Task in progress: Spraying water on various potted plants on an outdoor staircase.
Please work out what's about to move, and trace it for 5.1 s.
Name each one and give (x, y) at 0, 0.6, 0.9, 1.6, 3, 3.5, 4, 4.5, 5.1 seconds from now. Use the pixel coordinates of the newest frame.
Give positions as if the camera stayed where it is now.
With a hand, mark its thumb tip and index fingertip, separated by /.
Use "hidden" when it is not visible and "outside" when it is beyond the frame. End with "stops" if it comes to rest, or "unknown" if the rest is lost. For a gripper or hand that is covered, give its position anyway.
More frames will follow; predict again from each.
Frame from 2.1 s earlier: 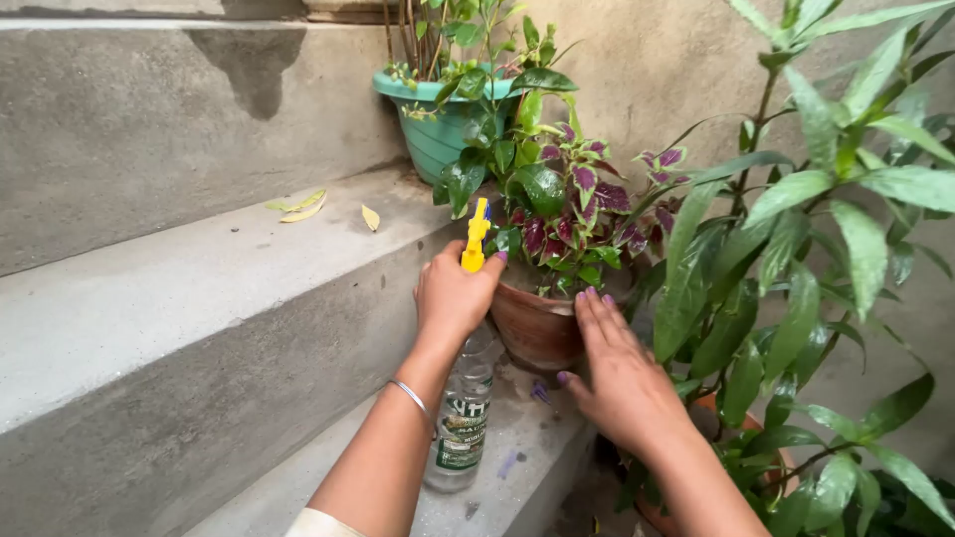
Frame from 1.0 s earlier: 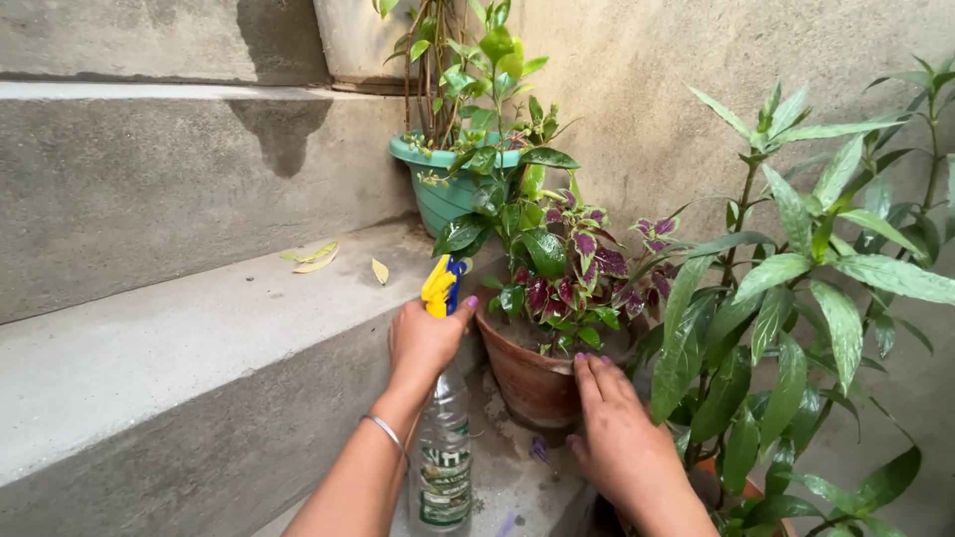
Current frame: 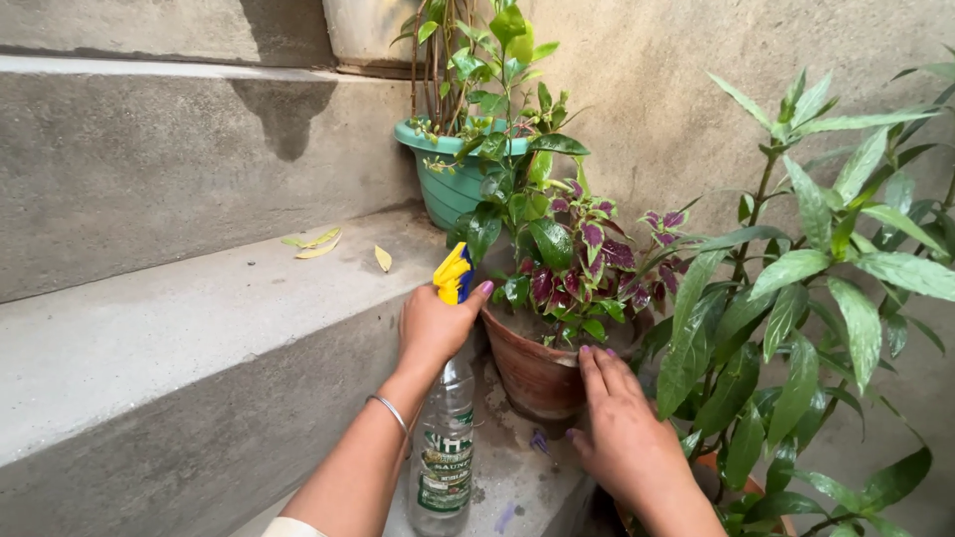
clear plastic spray bottle with yellow and blue trigger head: (448, 398) (446, 404) (417, 415) (420, 405) (422, 406) (416, 408) (428, 413) (415, 410) (409, 406)
left hand: (486, 288)/(448, 303) (497, 300)/(474, 316) (483, 316)/(462, 337) (484, 307)/(469, 330) (493, 316)/(463, 332) (493, 319)/(460, 318) (514, 332)/(470, 334) (498, 324)/(465, 331) (487, 322)/(468, 323)

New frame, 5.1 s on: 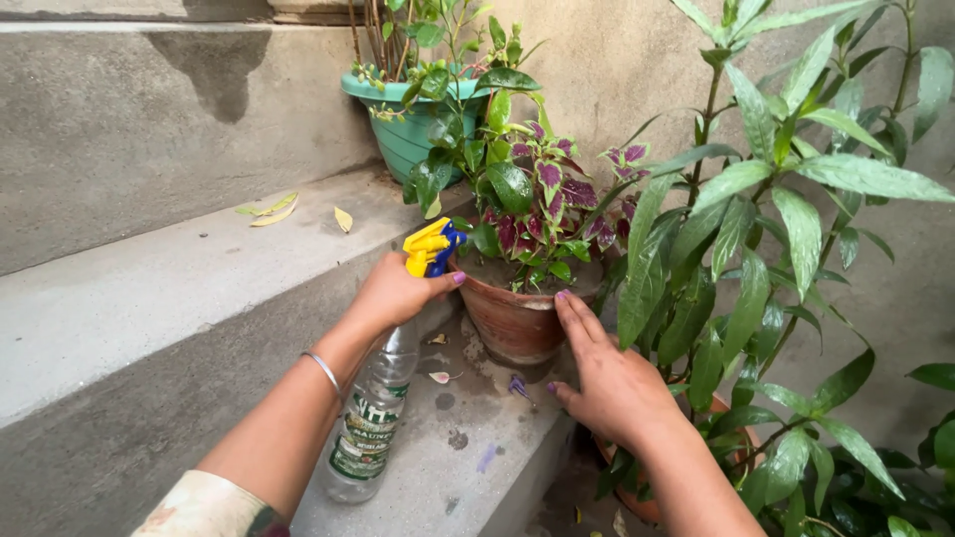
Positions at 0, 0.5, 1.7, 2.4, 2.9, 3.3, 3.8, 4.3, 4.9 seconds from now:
clear plastic spray bottle with yellow and blue trigger head: (386, 370) (389, 369) (386, 375) (377, 377) (608, 300) (942, 457) outside outside outside
left hand: (460, 280)/(442, 283) (455, 284)/(427, 283) (456, 292)/(419, 284) (446, 287)/(423, 300) (664, 269)/(592, 209) (900, 408)/(841, 309) (844, 393)/(832, 360) outside outside
right hand: (559, 394)/(563, 289) (558, 394)/(564, 289) (560, 387)/(571, 276) (564, 392)/(570, 282) (577, 339)/(623, 209) (889, 417)/(922, 322) outside/(923, 503) outside outside

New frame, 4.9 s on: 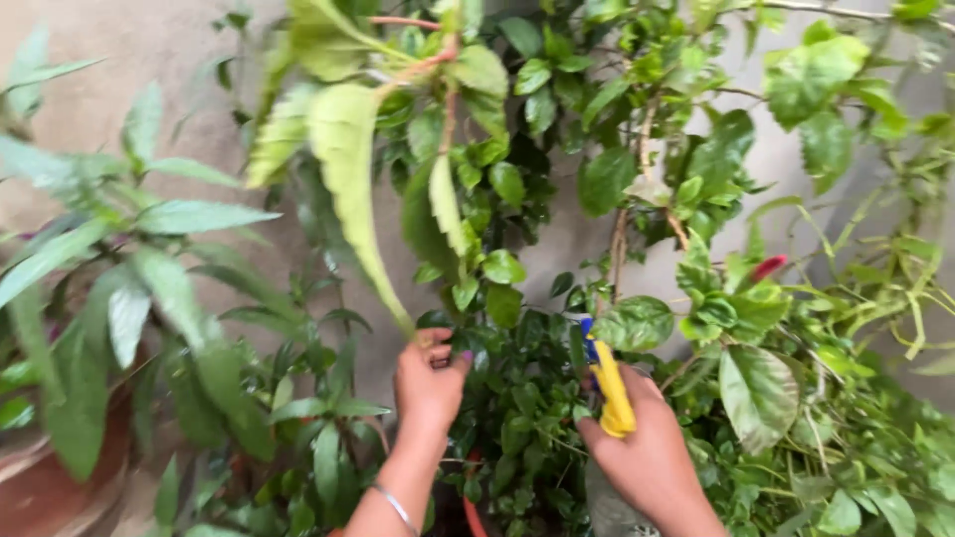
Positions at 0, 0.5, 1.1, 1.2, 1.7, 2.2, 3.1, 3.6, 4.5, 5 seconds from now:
clear plastic spray bottle with yellow and blue trigger head: (612, 430) (743, 520) outside outside outside outside outside outside outside (728, 505)
left hand: (468, 355)/(450, 338) (631, 325)/(623, 321) (606, 389)/(607, 382) (594, 390)/(595, 371) (556, 450)/(557, 444) outside/(530, 516) (481, 497)/(494, 485) (500, 472)/(506, 449) (491, 486)/(476, 464) (497, 486)/(495, 461)
right hand: (587, 415)/(604, 369) (708, 502)/(719, 441) (712, 519)/(740, 456) (716, 532)/(739, 464) outside/(645, 513) outside outside (625, 493)/(624, 431) outside (691, 486)/(702, 482)

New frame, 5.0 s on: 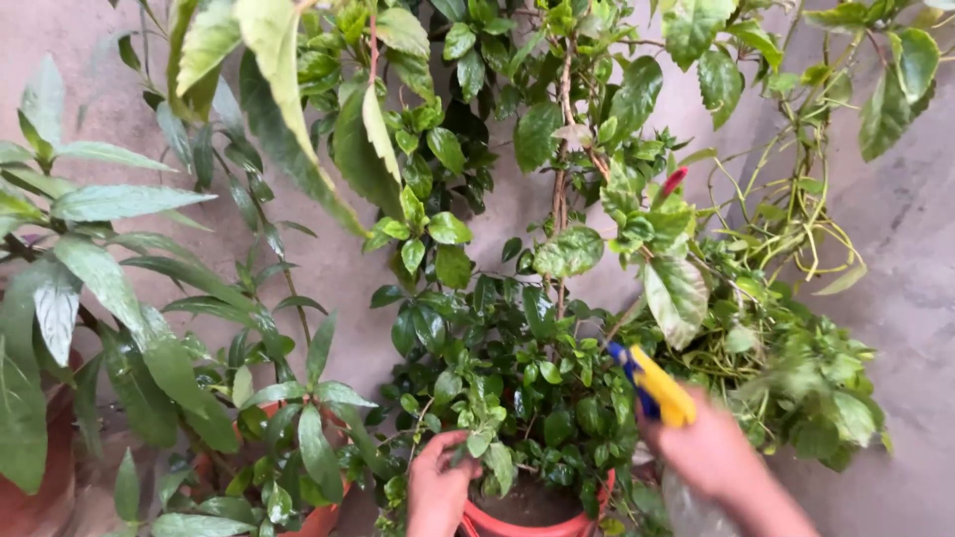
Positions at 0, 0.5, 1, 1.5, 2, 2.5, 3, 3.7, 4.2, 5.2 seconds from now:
clear plastic spray bottle with yellow and blue trigger head: (675, 433) (813, 377) (715, 383) (653, 378) (619, 366) (624, 345) (672, 319) (664, 364) (600, 422) (422, 489)
left hand: (472, 456)/(468, 434) (447, 441)/(438, 424) (440, 430)/(432, 419) (438, 430)/(428, 409) (429, 383)/(428, 383) (418, 287)/(403, 276) (418, 261)/(409, 255) (561, 287)/(545, 269) (540, 347)/(559, 342) (462, 486)/(446, 449)
right hand: (642, 423)/(651, 418) (764, 392)/(749, 310) (692, 394)/(702, 377) (633, 405)/(624, 374) (595, 388)/(584, 326) (588, 367)/(585, 317) (600, 343)/(622, 259) (610, 288)/(629, 286) (554, 349)/(578, 359) (503, 452)/(540, 368)

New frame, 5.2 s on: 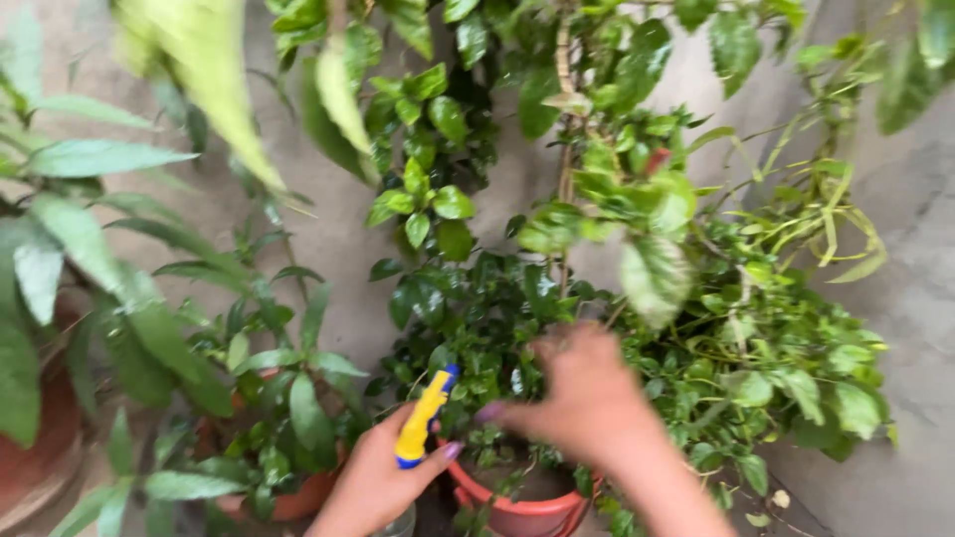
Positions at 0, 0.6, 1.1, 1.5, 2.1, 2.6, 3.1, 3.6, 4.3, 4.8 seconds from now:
clear plastic spray bottle with yellow and blue trigger head: (410, 455) (376, 465) (391, 469) (405, 473) (414, 499) (408, 494) (377, 487) (363, 487) (373, 504) (376, 515)
left hand: (450, 453)/(436, 417) (398, 447)/(386, 432) (408, 455)/(416, 435) (428, 454)/(432, 437) (438, 469)/(449, 452) (426, 473)/(436, 458) (393, 450)/(402, 433) (378, 448)/(389, 432) (393, 447)/(397, 429) (395, 450)/(400, 433)
right hand: (488, 421)/(531, 338) (535, 382)/(567, 337) (534, 418)/(542, 371) outside/(483, 491) (603, 390)/(594, 395) (607, 394)/(597, 394) (597, 395)/(586, 392) (582, 400)/(570, 400) (549, 406)/(549, 418) (559, 389)/(560, 405)

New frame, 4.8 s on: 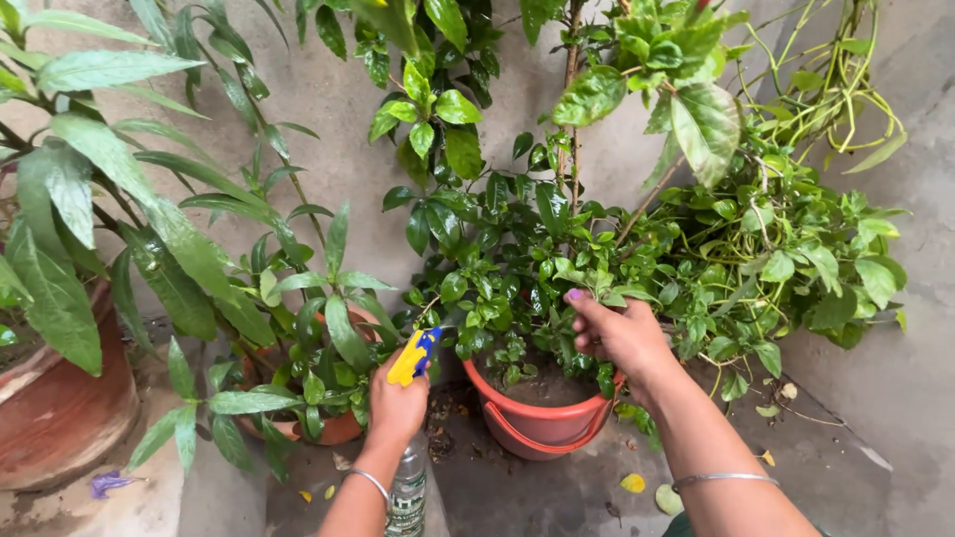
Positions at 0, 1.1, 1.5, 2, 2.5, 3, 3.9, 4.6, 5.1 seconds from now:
clear plastic spray bottle with yellow and blue trigger head: (407, 430) (465, 407) (474, 416) (426, 397) (419, 402) (406, 397) (411, 405) (408, 396) (402, 393)
left hand: (419, 371)/(422, 356) (481, 404)/(488, 384) (477, 425)/(493, 387) (438, 407)/(451, 372) (443, 390)/(428, 380) (432, 379)/(414, 374) (423, 398)/(434, 381) (419, 393)/(429, 363) (420, 394)/(421, 376)
right hand: (574, 296)/(575, 313) (716, 354)/(709, 353) (639, 303)/(620, 300) (601, 344)/(606, 321) (601, 334)/(603, 314) (594, 337)/(595, 318) stops

